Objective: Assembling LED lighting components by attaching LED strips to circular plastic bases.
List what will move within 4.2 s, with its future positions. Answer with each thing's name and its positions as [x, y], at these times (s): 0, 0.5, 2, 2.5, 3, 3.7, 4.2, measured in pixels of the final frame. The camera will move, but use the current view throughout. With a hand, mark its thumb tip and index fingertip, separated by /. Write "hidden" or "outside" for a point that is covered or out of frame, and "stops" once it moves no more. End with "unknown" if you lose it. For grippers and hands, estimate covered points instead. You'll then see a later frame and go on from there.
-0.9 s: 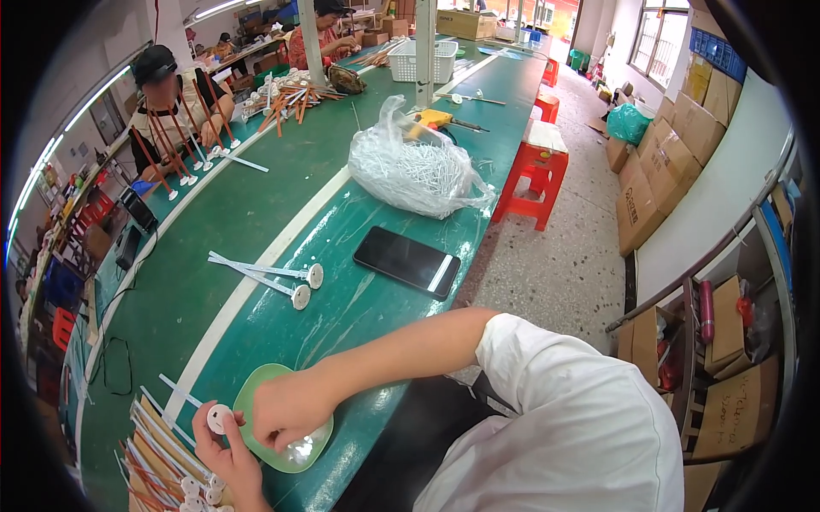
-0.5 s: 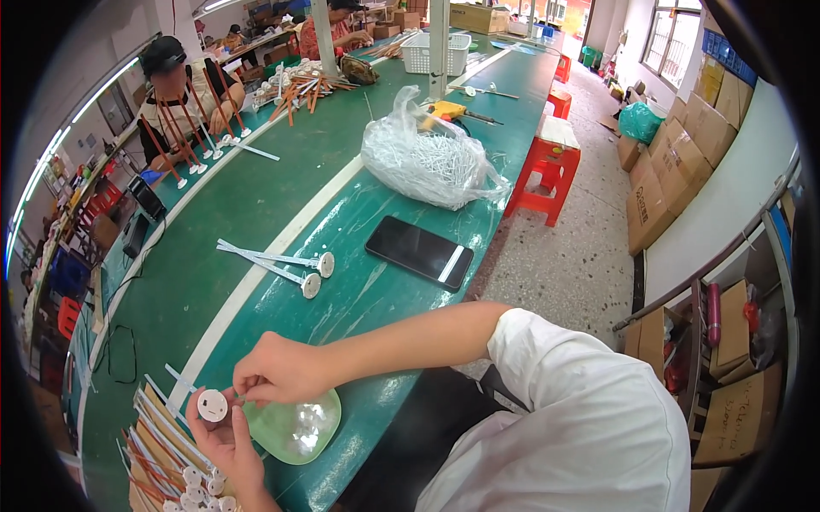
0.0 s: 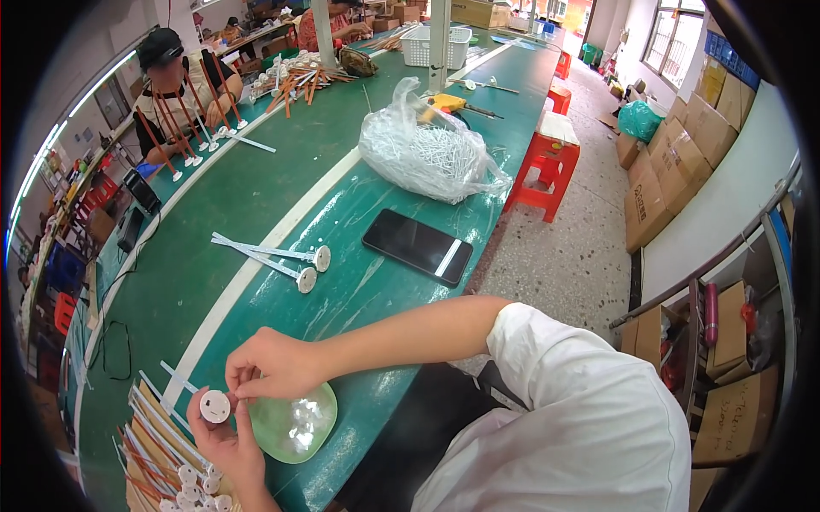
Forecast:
LED strip with round white base: [214, 406] [208, 412] [210, 421] [227, 395] [230, 393] [190, 475] hidden
LED strip with round white base: [283, 269] [283, 269] [283, 269] [283, 269] [283, 269] [274, 261] [223, 286]
left hand: [240, 405]/[204, 386] [227, 407]/[196, 392] [227, 418]/[191, 398] [241, 408]/[207, 376] [248, 405]/[216, 378] [191, 482]/[182, 467] [201, 463]/[188, 460]
right hand: [246, 394]/[243, 392] [246, 401]/[245, 394] [242, 405]/[242, 400] [248, 391]/[241, 390] [251, 396]/[241, 395] [289, 269]/[287, 259] [249, 306]/[252, 297]

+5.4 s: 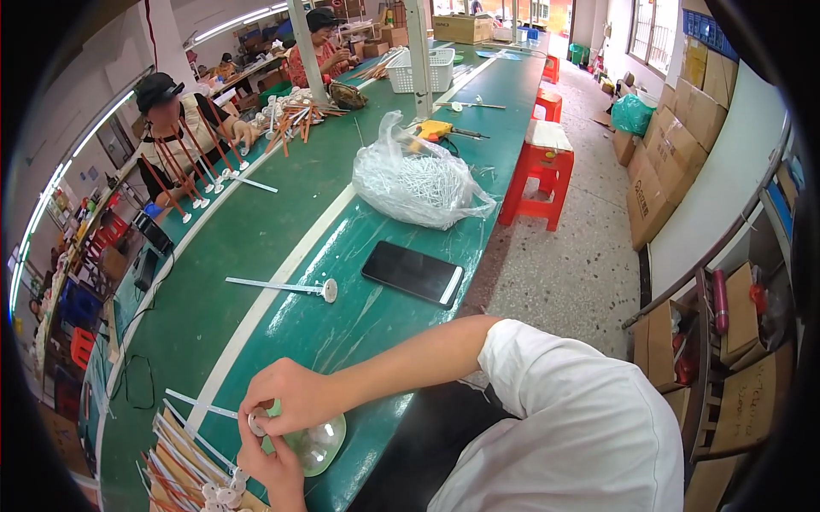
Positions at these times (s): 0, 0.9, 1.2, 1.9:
LED strip with round white base: [231, 413] [215, 402] [216, 382] [205, 389]
left hand: [266, 425]/[242, 402] [260, 420]/[235, 400] [244, 425]/[219, 410] [255, 427]/[210, 405]
right hand: [264, 422]/[252, 413] [260, 423]/[257, 420] [256, 415]/[255, 410] [272, 405]/[262, 406]

